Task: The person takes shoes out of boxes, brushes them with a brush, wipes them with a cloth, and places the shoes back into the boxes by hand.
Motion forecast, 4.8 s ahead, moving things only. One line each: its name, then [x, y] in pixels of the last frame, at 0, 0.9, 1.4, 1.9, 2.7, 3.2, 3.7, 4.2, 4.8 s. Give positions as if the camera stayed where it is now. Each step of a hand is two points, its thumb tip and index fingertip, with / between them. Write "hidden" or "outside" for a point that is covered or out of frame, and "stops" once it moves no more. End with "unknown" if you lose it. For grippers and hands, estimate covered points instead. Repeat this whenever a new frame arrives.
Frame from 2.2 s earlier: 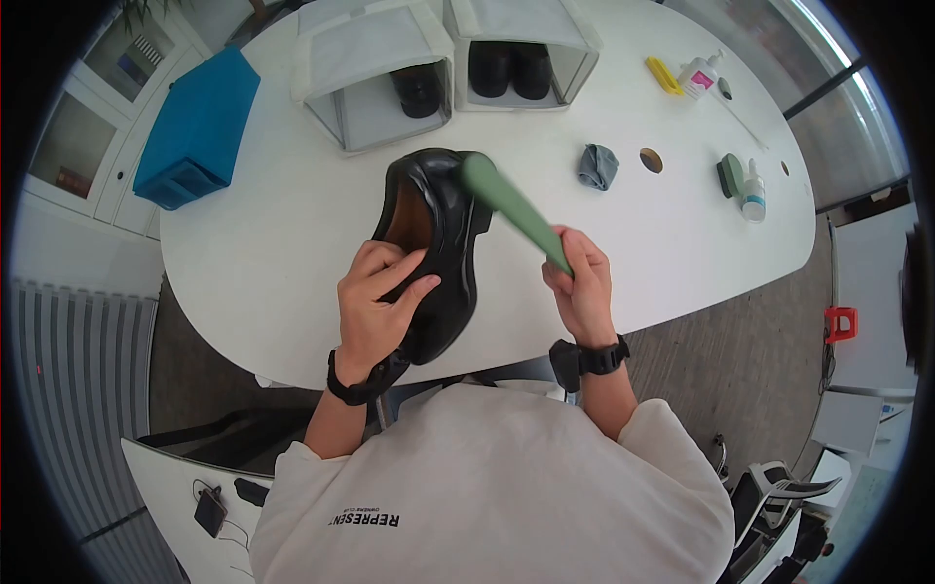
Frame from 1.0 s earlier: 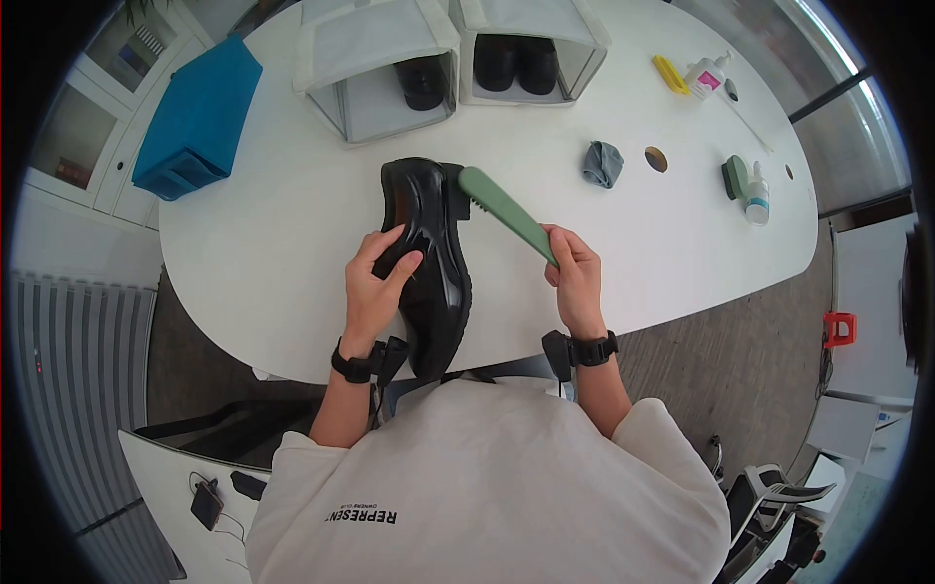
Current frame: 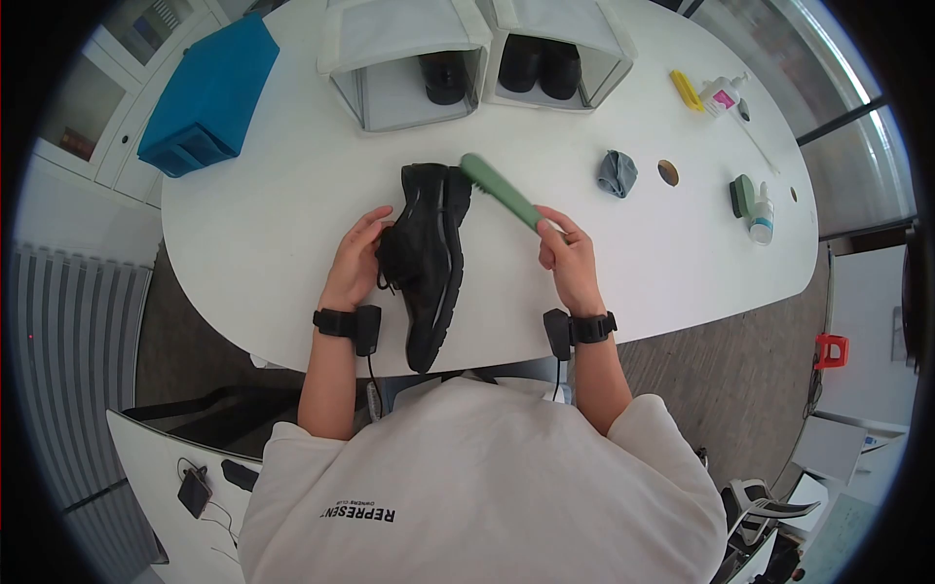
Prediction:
black leather shoe: [430, 260] [429, 261] [427, 260] [427, 260] [442, 269] [471, 273] [484, 273] [481, 273] [445, 225]
green long-handled shoe brush: [504, 193] [504, 197] [499, 206] [501, 206] [504, 208] [524, 201] [523, 200] [525, 198] [469, 150]
left hand: [381, 226]/[394, 212] [379, 224]/[391, 212] [378, 223]/[390, 212] [384, 226]/[395, 214] [438, 241]/[425, 223] [470, 256]/[465, 230] [462, 270]/[471, 247] [468, 272]/[474, 252] [403, 192]/[426, 198]
right hand: [535, 230]/[528, 217] [539, 231]/[531, 219] [536, 236]/[527, 224] [536, 237]/[528, 222] [538, 243]/[528, 227] [550, 244]/[542, 225] [549, 246]/[543, 223] [552, 242]/[545, 222] [503, 183]/[492, 162]

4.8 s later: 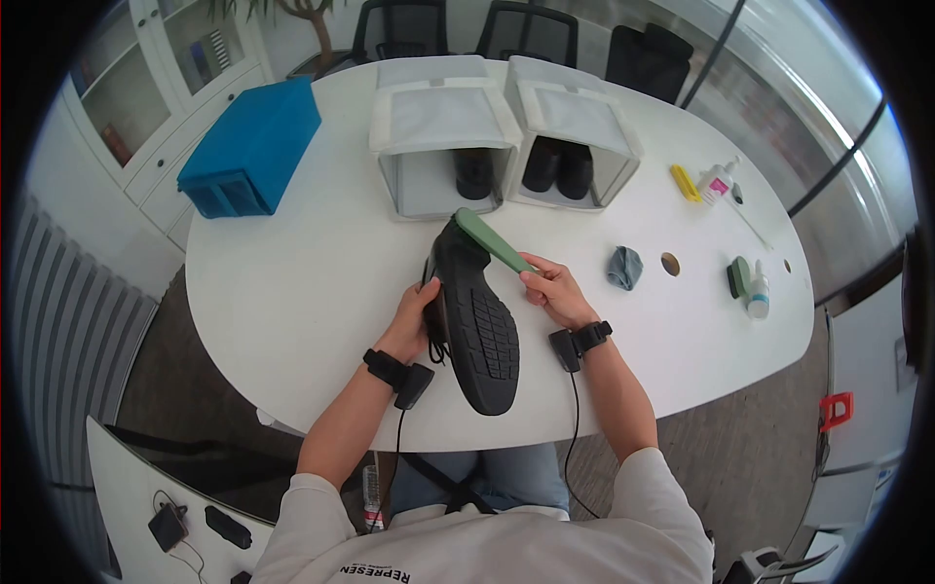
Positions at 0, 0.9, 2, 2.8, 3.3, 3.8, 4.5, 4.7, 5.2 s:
black leather shoe: [470, 310] [482, 321] [495, 311] [496, 311] [496, 311] [473, 330] [484, 323] [486, 324] [478, 336]
green long-handled shoe brush: [495, 242] [501, 241] [508, 237] stops
left hand: [436, 275]/[453, 284] [457, 288]/[462, 284] [459, 298]/[464, 284] [462, 299]/[466, 286] [460, 296]/[466, 288] [433, 294]/[448, 276] [463, 295]/[468, 287] [464, 295]/[470, 288] [439, 281]/[463, 285]
right hand: [524, 274]/[514, 255] [534, 271]/[521, 256] [541, 262]/[528, 252] stops

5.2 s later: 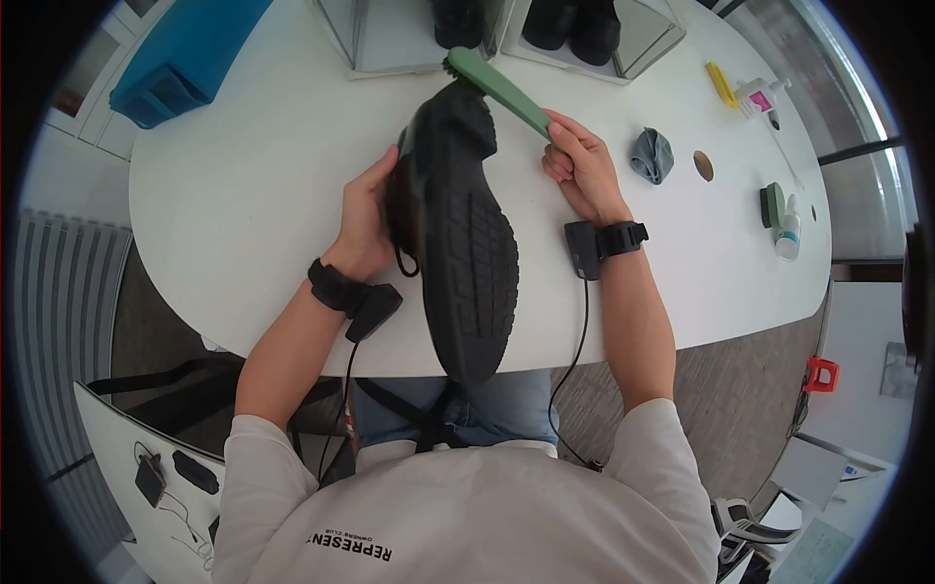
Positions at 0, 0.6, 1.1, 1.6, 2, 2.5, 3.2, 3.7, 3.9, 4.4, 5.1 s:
black leather shoe: [453, 223] [449, 219] [443, 228] [440, 232] [434, 227] [418, 223] [434, 227] [378, 223] [375, 223] [392, 233] [419, 214]
green long-handled shoe brush: [504, 92] [500, 94] [497, 115] [492, 133] [500, 93] [493, 104] [493, 104] [493, 104] [494, 93] [502, 90] [486, 122]
left hand: [397, 147]/[434, 152] [385, 142]/[428, 148] [388, 142]/[430, 147] [386, 142]/[426, 146] [379, 144]/[419, 150] [359, 142]/[399, 144] [374, 142]/[411, 143] [373, 174]/[423, 174] [369, 170]/[425, 170] [423, 198]/[442, 192] [355, 134]/[399, 136]
right hand: [554, 129]/[536, 115] [545, 132]/[533, 115] [546, 144]/[532, 126] [541, 149]/[524, 129] [547, 133]/[533, 117] [543, 138]/[529, 121] unknown

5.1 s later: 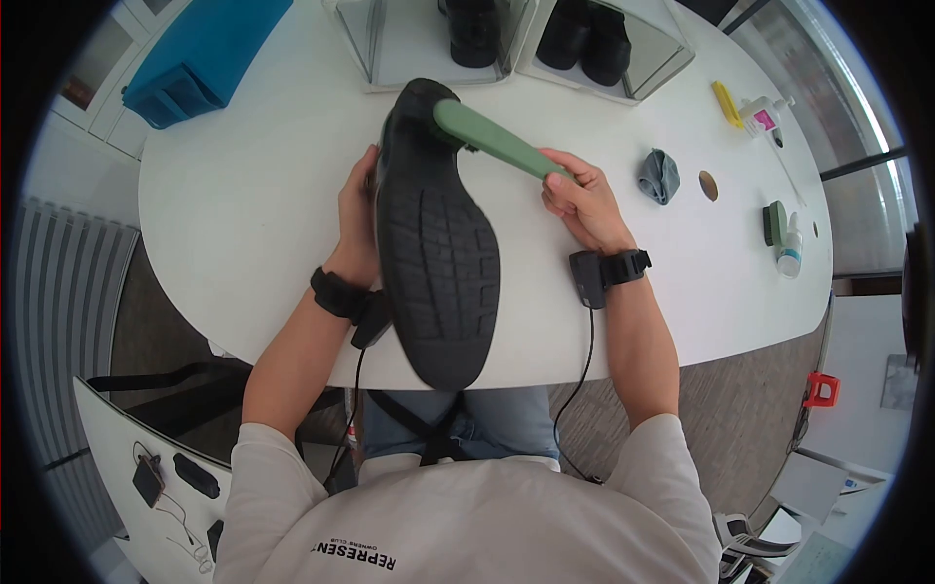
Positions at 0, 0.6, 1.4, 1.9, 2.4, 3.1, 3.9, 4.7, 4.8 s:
black leather shoe: [434, 231] [408, 218] [429, 220] [437, 228] [440, 224] [415, 213] [422, 209] [414, 190] [420, 196]
green long-handled shoe brush: [501, 142] [500, 143] [486, 157] [488, 158] [485, 157] [493, 169] [485, 175] [488, 199] [481, 175]
left hand: [374, 149]/[417, 153] [345, 165]/[391, 161] [359, 143]/[411, 143] [371, 149]/[416, 151] [372, 144]/[411, 146] [346, 146]/[395, 140] [344, 146]/[392, 141] [336, 141]/[374, 136] [341, 138]/[374, 135]
right hand: [550, 178]/[530, 160] [540, 176]/[531, 153] [543, 183]/[519, 168] [545, 176]/[520, 175] [548, 171]/[520, 173] [550, 165]/[524, 173] [547, 171]/[517, 182] [550, 182]/[514, 191] [552, 175]/[516, 183]

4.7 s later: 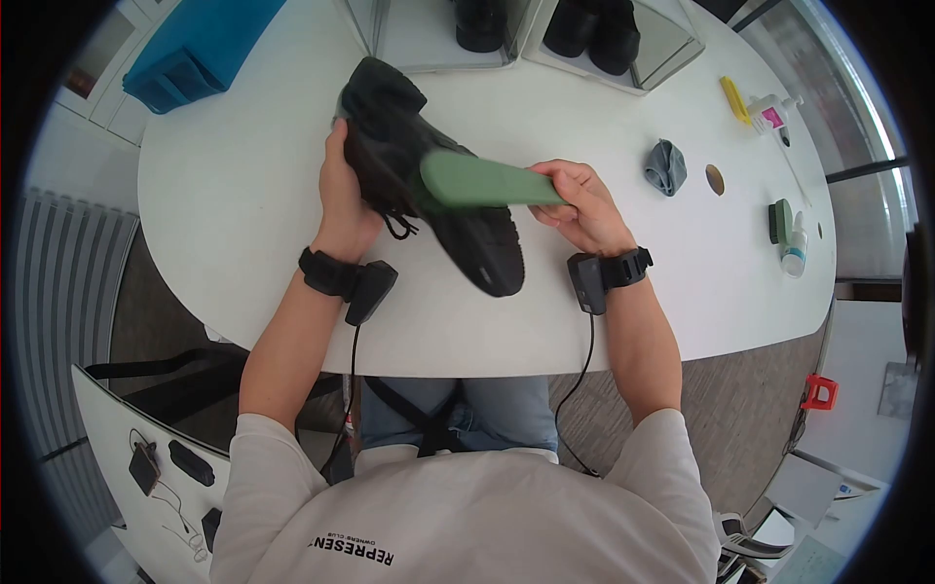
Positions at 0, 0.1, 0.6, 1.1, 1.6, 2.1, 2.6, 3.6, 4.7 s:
black leather shoe: [416, 172] [422, 178] [410, 179] [390, 159] [382, 149] [379, 140] [434, 186] [371, 149] [353, 193]
green long-handled shoe brush: [492, 182] [485, 158] [493, 137] [496, 175] [517, 193] [526, 187] [498, 153] [506, 198] [493, 162]
left hand: [338, 121]/[376, 118] [342, 118]/[377, 116] [329, 127]/[380, 117] [304, 127]/[340, 108] [300, 129]/[333, 112] [293, 129]/[322, 112] [352, 120]/[389, 119] [287, 126]/[325, 106] [348, 141]/[390, 132]
right hand: [556, 166]/[519, 174] [559, 160]/[522, 166] [559, 152]/[528, 161] [560, 170]/[530, 175] [564, 173]/[539, 179] [572, 169]/[549, 173] [556, 154]/[526, 157] [558, 177]/[533, 182] [554, 157]/[527, 161]

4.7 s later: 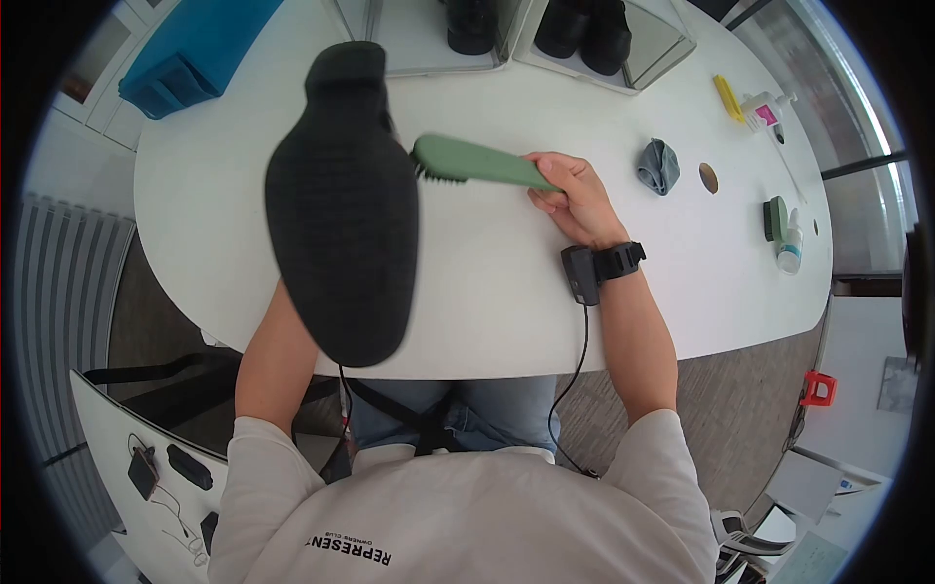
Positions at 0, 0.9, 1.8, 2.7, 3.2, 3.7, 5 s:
black leather shoe: [345, 197] [447, 244] [434, 229] [360, 196] [338, 111] [430, 77] [400, 69]
green long-handled shoe brush: [484, 164] [524, 101] [493, 111] [529, 101] [592, 109] [590, 144] [590, 144]
crumpled grey cloth: [657, 166] [657, 166] [657, 166] [657, 166] [657, 166] [657, 166] [629, 155]
left hand: [339, 146]/[380, 136] [399, 146]/[440, 158] [385, 138]/[425, 150] [350, 165]/[388, 152] [336, 139]/[373, 120] [308, 135]/[380, 108] [327, 118]/[373, 100]
right hand: [544, 157]/[517, 163] [574, 134]/[547, 129] [558, 142]/[533, 133] [576, 134]/[552, 126] [605, 140]/[610, 129] [591, 172]/[603, 158] [619, 163]/[630, 152]

